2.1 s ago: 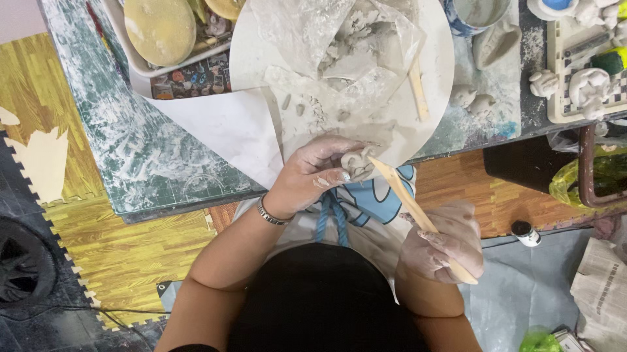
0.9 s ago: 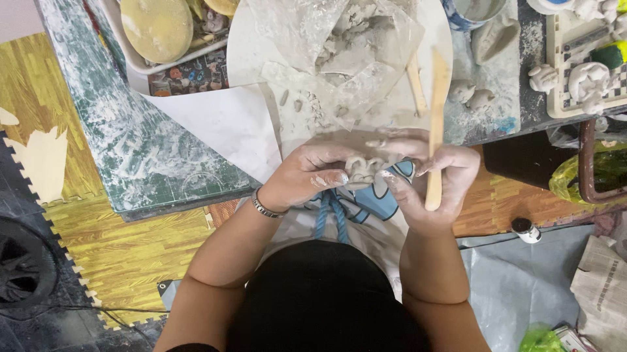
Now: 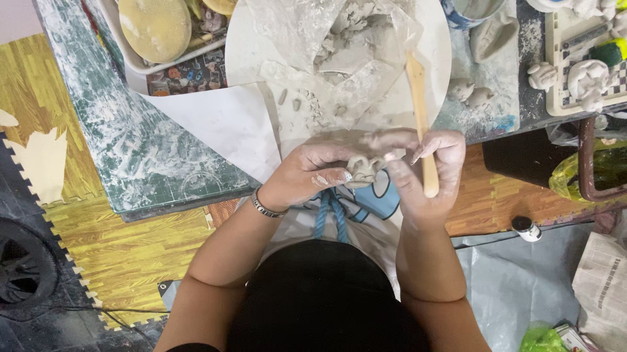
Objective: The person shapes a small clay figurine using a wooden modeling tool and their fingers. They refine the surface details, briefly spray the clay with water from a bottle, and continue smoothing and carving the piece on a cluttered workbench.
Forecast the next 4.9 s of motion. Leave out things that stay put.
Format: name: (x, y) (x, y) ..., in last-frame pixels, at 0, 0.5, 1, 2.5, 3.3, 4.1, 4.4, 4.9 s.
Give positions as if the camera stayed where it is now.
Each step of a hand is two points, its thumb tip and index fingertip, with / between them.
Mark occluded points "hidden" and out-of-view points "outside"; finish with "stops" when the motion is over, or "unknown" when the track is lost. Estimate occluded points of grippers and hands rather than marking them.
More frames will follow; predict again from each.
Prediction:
small gray clay face figurine: (363, 171) (363, 166) (365, 167) (356, 166) (359, 167) (352, 174) stops
wooden modeling knife with angled blade: (422, 125) (399, 133) (402, 133) (408, 121) (467, 122) (436, 141) (430, 141) (430, 140)
left hand: (348, 177)/(367, 166) (349, 170)/(365, 159) (351, 174)/(366, 157) (336, 163)/(354, 158) (339, 159)/(342, 173) (335, 158)/(332, 178) (332, 157)/(318, 178) (331, 159)/(321, 178)
right hand: (388, 161)/(421, 151) (377, 163)/(407, 150) (380, 159)/(407, 150) (382, 166)/(416, 146) (533, 143)/(474, 136) (469, 139)/(451, 138) (469, 137)/(445, 137) (475, 131)/(449, 136)

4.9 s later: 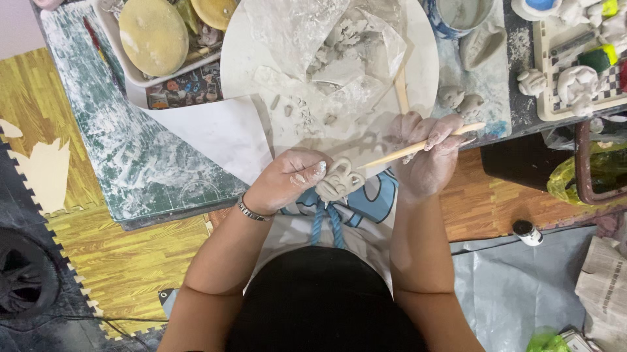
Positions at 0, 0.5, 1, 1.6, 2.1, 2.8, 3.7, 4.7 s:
small gray clay face figurine: (340, 181) (341, 181) (341, 181) (341, 179) (346, 165) (350, 168) stops
wooden modeling knife with angled blade: (416, 148) (414, 149) (415, 148) (413, 147) (413, 130) (384, 143) (384, 139) (374, 137)
left hand: (322, 166)/(314, 185) (322, 168)/(330, 180) (323, 168)/(329, 182) (326, 166)/(319, 183) (328, 165)/(346, 153) (335, 170)/(351, 155) (340, 170)/(352, 154) (340, 166)/(352, 157)
right hand: (458, 139)/(434, 143) (451, 142)/(428, 146) (448, 139)/(431, 143) (446, 143)/(428, 144) (442, 154)/(423, 144) (360, 167)/(388, 147) (368, 153)/(388, 140) (363, 156)/(380, 142)

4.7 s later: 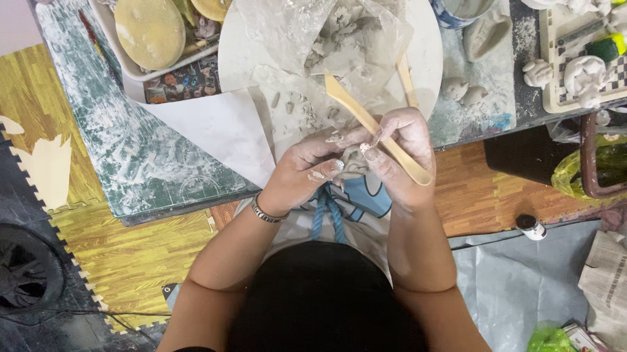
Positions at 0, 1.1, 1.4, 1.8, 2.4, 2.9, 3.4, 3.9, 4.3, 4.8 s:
small gray clay face figurine: (354, 162) (342, 153) (340, 145) (342, 135) (361, 144) (374, 154) (367, 157) (365, 159) stops
wooden modeling knife with angled blade: (377, 130) (383, 131) (394, 130) (389, 129) (400, 131) (417, 138) (407, 141) (404, 143) (404, 141) (399, 140)
left hand: (341, 160)/(354, 150) (320, 157)/(338, 137) (320, 153)/(337, 138) (323, 143)/(338, 149) (319, 145)/(355, 126) (332, 151)/(341, 143) (335, 155)/(340, 152) (336, 156)/(339, 154) (337, 158)/(335, 148) (338, 176)/(341, 151)
right hand: (365, 151)/(383, 136) (332, 185)/(372, 144) (339, 179)/(389, 142) (339, 173)/(388, 136) (342, 158)/(392, 146) (357, 166)/(405, 155) (351, 167)/(399, 156) (350, 167)/(396, 156) (349, 167)/(393, 155) (348, 174)/(395, 155)

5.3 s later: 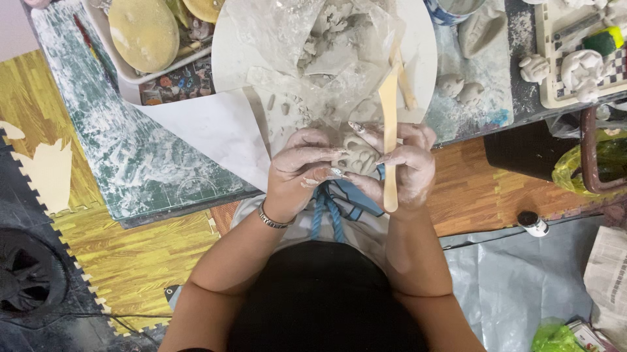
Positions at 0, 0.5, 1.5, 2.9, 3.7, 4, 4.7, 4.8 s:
small gray clay face figurine: (358, 155) (353, 144) (354, 149) (326, 129) (324, 178) (319, 150) (328, 138) (325, 139)
wooden modeling knife with angled blade: (390, 138) (384, 126) (386, 128) (373, 116) stops
clear spray bottle with white nozzle: hidden hidden hidden hidden outside outside (484, 137) (477, 141)
left hand: (332, 175)/(336, 152) (307, 157)/(337, 130) (307, 150)/(339, 140) (278, 126)/(318, 113) (281, 170)/(313, 165) (277, 155)/(301, 148) (288, 140)/(315, 120) (285, 138)/(311, 120)
right hand: (343, 174)/(385, 154) (341, 161)/(381, 141) (340, 171)/(385, 142) (434, 108)/(441, 71) outside unknown

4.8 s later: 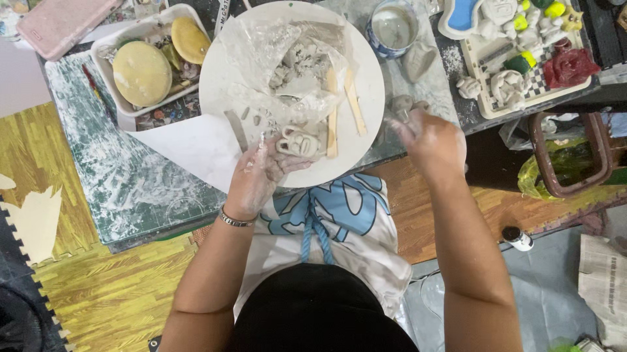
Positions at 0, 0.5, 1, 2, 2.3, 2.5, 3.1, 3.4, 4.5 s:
small gray clay face figurine: (299, 144) (300, 146) (300, 160) (315, 159) (318, 161) (322, 162) (305, 154) (301, 152) (297, 150)
clear spray bottle with white nozzle: (427, 135) (424, 142) (430, 133) (426, 137) (425, 139) (425, 139) (426, 135) (427, 135) (342, 200)
left hand: (263, 143)/(286, 131) (273, 145)/(289, 137) (286, 158)/(292, 147) (322, 181)/(312, 142) (324, 179)/(315, 147) (322, 178)/(317, 152) (304, 171)/(297, 146) (299, 167)/(286, 145) (299, 169)/(290, 132)
right hand: (393, 123)/(412, 121) (384, 131)/(409, 118) (435, 113)/(455, 102) (407, 134)/(448, 117) (408, 138)/(447, 122) (407, 139)/(447, 123) (401, 135)/(442, 120) (401, 134)/(441, 120) (333, 204)/(339, 163)

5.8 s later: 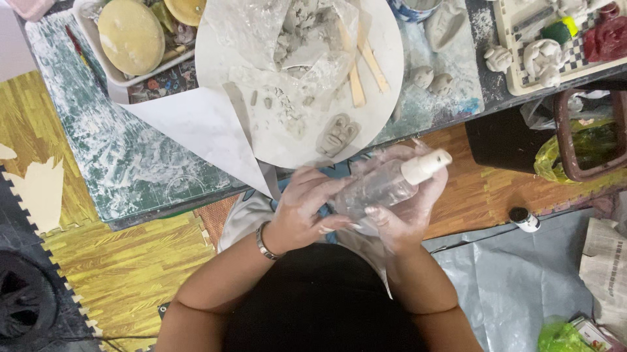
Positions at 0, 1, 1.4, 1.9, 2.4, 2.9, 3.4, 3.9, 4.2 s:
clear spray bottle with white nozzle: (385, 186) (377, 184) (378, 182) (384, 180) (396, 166) (401, 155) (388, 146) (398, 171) (459, 145)
left hand: (352, 228)/(349, 181) (325, 168)/(310, 138) (328, 167)/(315, 140) (327, 167)/(315, 139) (327, 167)/(316, 140) (327, 167)/(316, 140) (324, 168)/(315, 139) (324, 170)/(315, 140) (318, 173)/(306, 140)
right hand: (364, 207)/(424, 150) (366, 184)/(354, 152) (366, 179)/(361, 146) (370, 174)/(372, 142) (386, 163)/(392, 126) (389, 149)/(388, 111) (372, 139)/(348, 108) (383, 163)/(383, 138) (429, 133)/(497, 119)

